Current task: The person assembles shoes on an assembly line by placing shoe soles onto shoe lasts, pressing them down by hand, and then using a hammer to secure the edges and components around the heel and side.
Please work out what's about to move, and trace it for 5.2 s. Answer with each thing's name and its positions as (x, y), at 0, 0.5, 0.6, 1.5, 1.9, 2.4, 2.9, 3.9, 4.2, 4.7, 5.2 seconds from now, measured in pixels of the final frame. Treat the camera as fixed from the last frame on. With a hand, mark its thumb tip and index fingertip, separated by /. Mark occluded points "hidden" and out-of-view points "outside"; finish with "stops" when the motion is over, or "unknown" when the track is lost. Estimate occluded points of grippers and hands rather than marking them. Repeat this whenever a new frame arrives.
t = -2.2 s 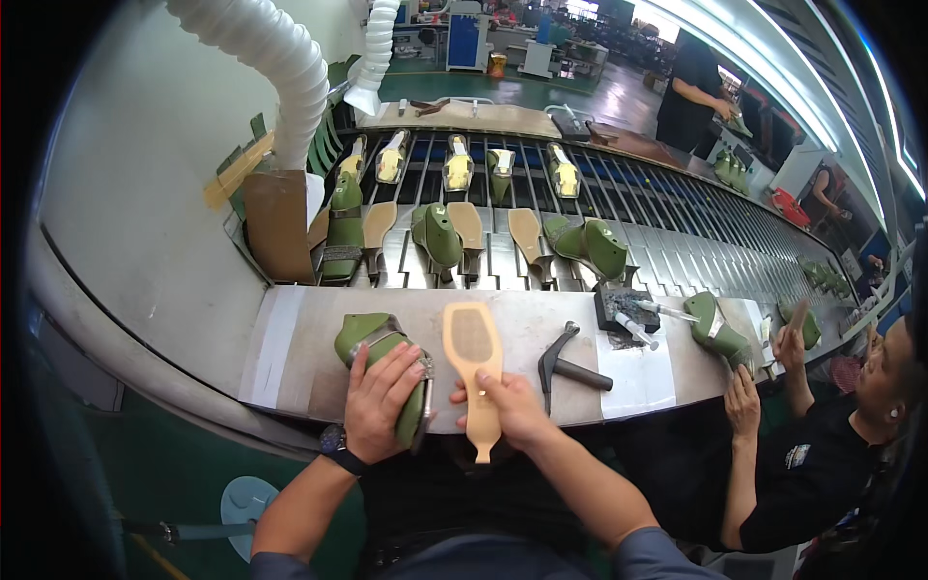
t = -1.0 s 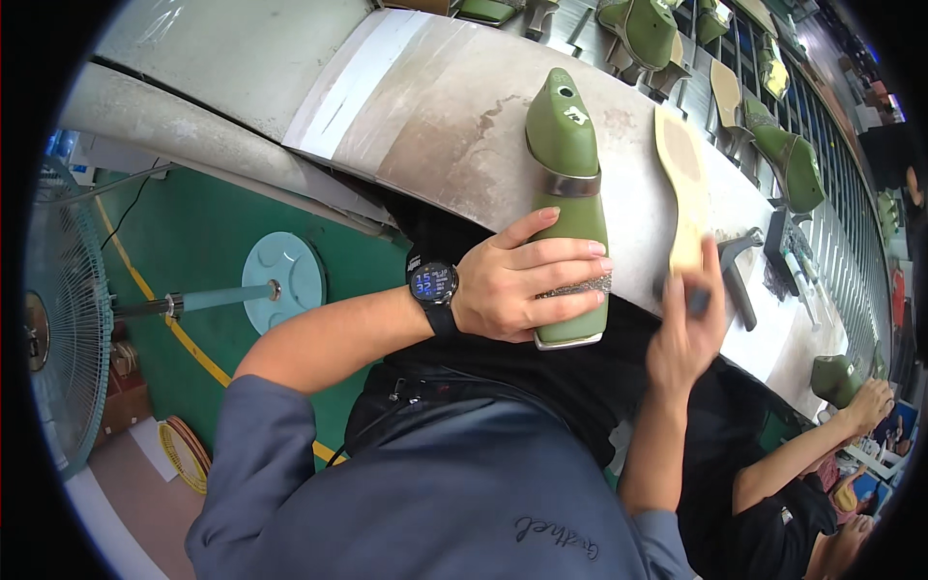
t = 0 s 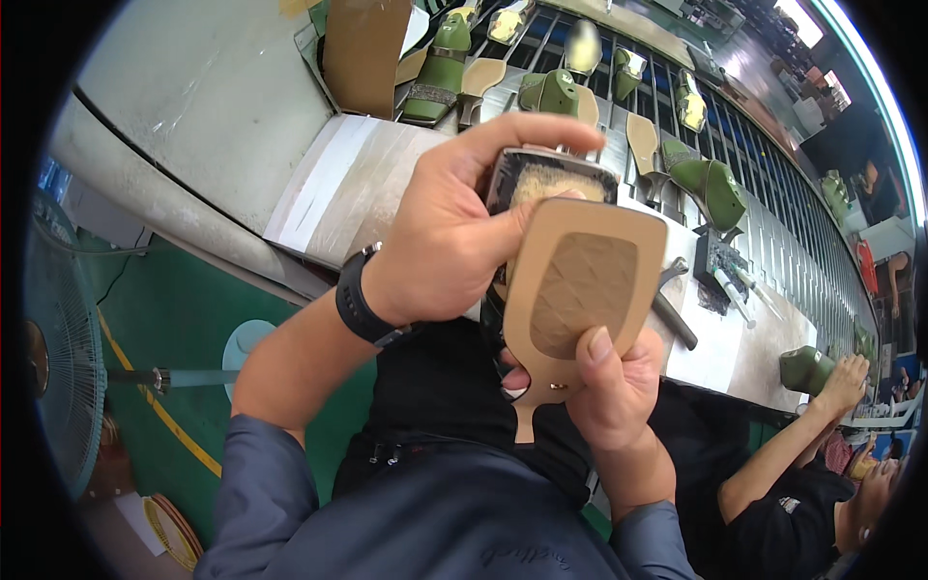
green shoe last with silver upper: (544, 188) (500, 232) (501, 235) (535, 236) (491, 235) (490, 251) (535, 259) (449, 269) (437, 272) (449, 268) (588, 240)
tan heeled shoe sole: (577, 304) (557, 299) (558, 301) (557, 311) (537, 326) (554, 258) (612, 231) (391, 300) (378, 305) (420, 320) (559, 307)
left hand: (571, 189)/(587, 125) (580, 305)/(588, 184) (583, 311)/(589, 186) (528, 197)/(596, 208) (559, 232)/(553, 235) (495, 70)/(577, 134) (579, 98)/(624, 113) (436, 299)/(383, 215) (420, 297)/(382, 236) (399, 244)/(397, 229) (537, 116)/(596, 114)
right hand: (591, 327)/(537, 315) (569, 329)/(522, 318) (569, 329)/(523, 315) (564, 334)/(521, 335) (516, 356)/(496, 370) (574, 267)/(536, 272) (644, 230)/(594, 219) (440, 356)/(456, 355) (427, 368)/(450, 369) (429, 367)/(456, 368) (585, 304)/(591, 207)

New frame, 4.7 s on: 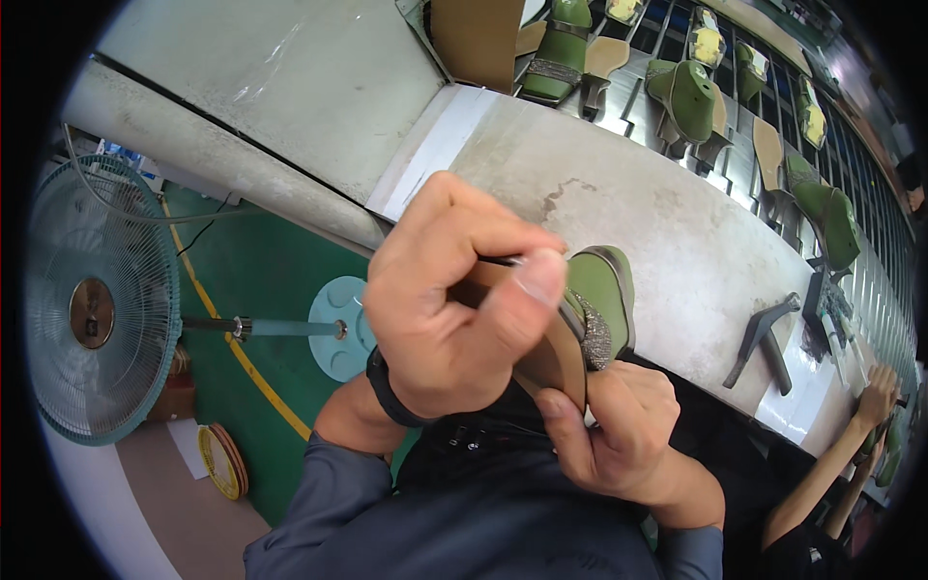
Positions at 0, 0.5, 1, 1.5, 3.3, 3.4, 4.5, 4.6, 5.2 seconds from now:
green shoe last with silver upper: (592, 302) (738, 292) (647, 320) (630, 302) (648, 318) (649, 319) (637, 274) stops
tan heeled shoe sole: (544, 345) (693, 360) (633, 323) (645, 355) (683, 333) (684, 334) (637, 318) (627, 322) (621, 318)
left hand: (538, 266)/(534, 244) (774, 191)/(770, 148) (615, 149)/(657, 204) (622, 191)/(680, 245) (721, 201)/(709, 214) (722, 200)/(709, 215) (594, 342)/(602, 268) (602, 352)/(619, 278) (602, 341)/(623, 278)
right hand: (539, 388)/(567, 393) (723, 370)/(742, 249) (660, 405)/(686, 363) (664, 332)/(684, 315) (673, 274)/(696, 290) (673, 275)/(697, 295) (665, 316)/(686, 230) (660, 320)/(675, 231) (648, 311)/(672, 232)

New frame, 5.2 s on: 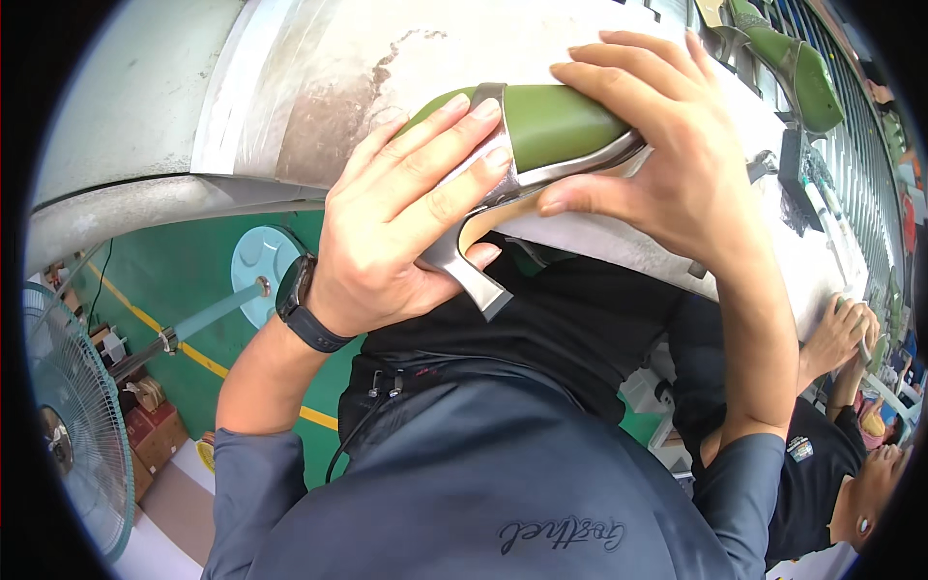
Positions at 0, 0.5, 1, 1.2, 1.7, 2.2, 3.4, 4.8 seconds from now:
green shoe last with silver upper: (522, 133) (520, 135) (552, 104) (574, 109) (588, 110) (592, 114) (585, 113) (569, 126)
tan heeled shoe sole: (515, 207) (502, 214) (567, 171) (594, 165) (607, 160) (627, 138) (614, 140) (595, 165)
black cobbler's hammer: (764, 220) (764, 220) (764, 220) (732, 206) (763, 206) (765, 167) (721, 202) (786, 117)
left hand: (496, 244)/(502, 146) (495, 241)/(508, 154) (525, 272)/(527, 133) (574, 179)/(590, 38) (616, 151)/(668, 20) (589, 159)/(650, 37) (598, 153)/(648, 16) (608, 157)/(604, 60)
right hand: (559, 187)/(574, 64) (533, 197)/(545, 78) (678, 153)/(723, 91) (744, 212)/(754, 172) (747, 162)/(712, 129) (703, 150)/(704, 93) (659, 174)/(678, 118) (735, 71)/(716, 55)

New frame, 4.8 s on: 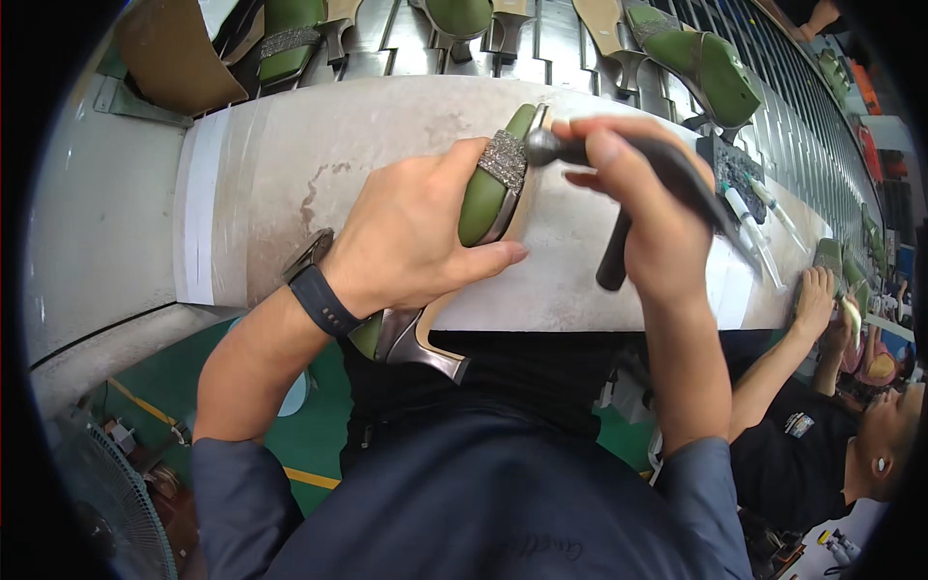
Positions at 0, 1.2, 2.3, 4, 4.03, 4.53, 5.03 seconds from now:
green shoe last with silver upper: (464, 225) (415, 258) (400, 221) (461, 230) (462, 231) (431, 219) (297, 166)
tan heeled shoe sole: (493, 254) (587, 330) (465, 224) (550, 228) (549, 230) (515, 222) (174, 316)
black cobbler's hammer: (645, 174) (802, 401) (565, 277) (513, 130) (510, 125) (513, 117) (580, 224)
left hand: (503, 243)/(487, 149) (578, 328)/(654, 216) (454, 318)/(431, 288) (480, 348)/(462, 316) (481, 350)/(463, 317) (474, 328)/(458, 303) (177, 317)/(212, 243)
right hand: (597, 134)/(582, 117) (764, 535)/(771, 313) (519, 301)/(506, 252) (458, 114)/(454, 119) (453, 109)/(451, 116) (441, 117)/(444, 131) (550, 271)/(549, 189)

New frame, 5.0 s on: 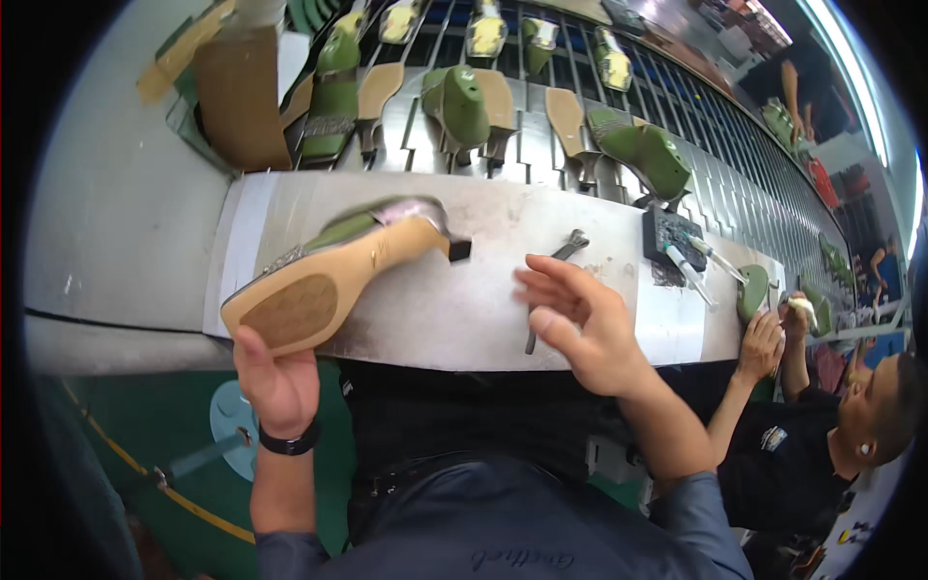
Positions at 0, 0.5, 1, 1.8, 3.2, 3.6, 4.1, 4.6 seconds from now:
green shoe last with silver upper: (348, 232) (709, 125) (697, 161) hidden (711, 170) stops
tan heeled shoe sole: (345, 275) (674, 141) (681, 178) hidden (695, 220) stops
tan heeled shoe sole: (568, 128) (568, 128) (568, 128) (602, 53) (476, 220) (468, 247) (482, 249) (491, 330)
green shoe last with silver upper: (538, 43) (538, 43) (538, 43) (538, 43) (346, 281) (353, 293) (337, 284) (328, 280)
left hand: (230, 332)/(266, 280) (434, 330)/(435, 301) (428, 333)/(425, 313) (438, 338)/(427, 325) (281, 261)/(328, 235) (272, 280)/(325, 244) (325, 227)/(341, 219) (466, 413)/(463, 405)
right hand: (536, 312)/(531, 258) (759, 164)/(737, 142) (722, 137)/(733, 137) (597, 63)/(595, 64) (499, 198)/(528, 175) (479, 246)/(464, 297) (481, 310)/(500, 290) (521, 409)/(514, 388)

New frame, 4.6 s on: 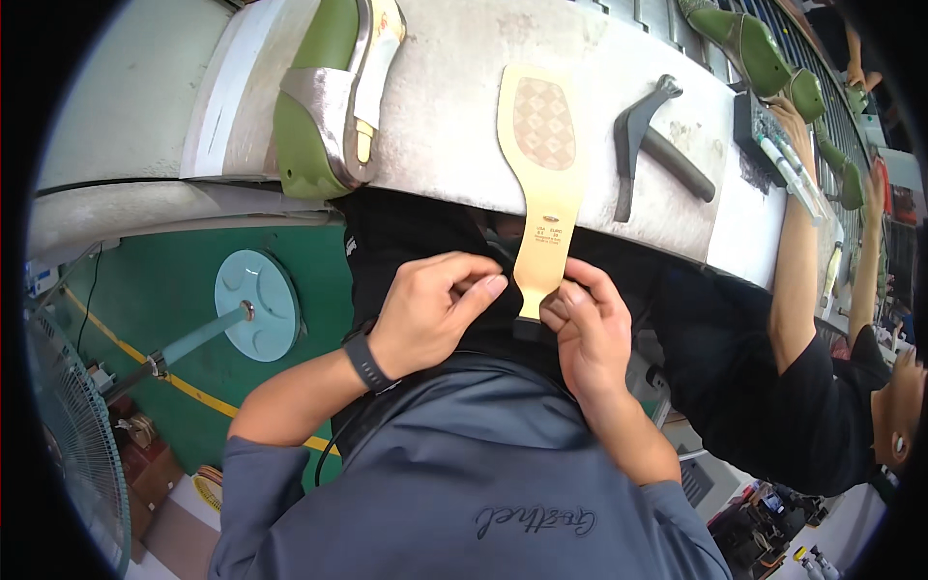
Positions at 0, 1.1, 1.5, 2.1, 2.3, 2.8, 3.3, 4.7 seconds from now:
tan heeled shoe sole: (542, 181) (608, 111) (715, 177) (587, 180) (590, 169) (590, 193) (663, 145) (529, 247)
green shoe last with silver upper: (336, 90) (363, 77) (433, 42) outside (497, 4) (521, 19) (506, 126) (446, 129)
left hand: (498, 278)/(495, 267) (410, 11)/outside outside unknown
right hand: (567, 286)/(562, 258) (606, 146)/(602, 113) (709, 197)/(658, 155) (621, 216)/(520, 209) (618, 217)/(519, 205) (610, 234)/(522, 240) (694, 184)/(584, 169) (510, 308)/(512, 311)

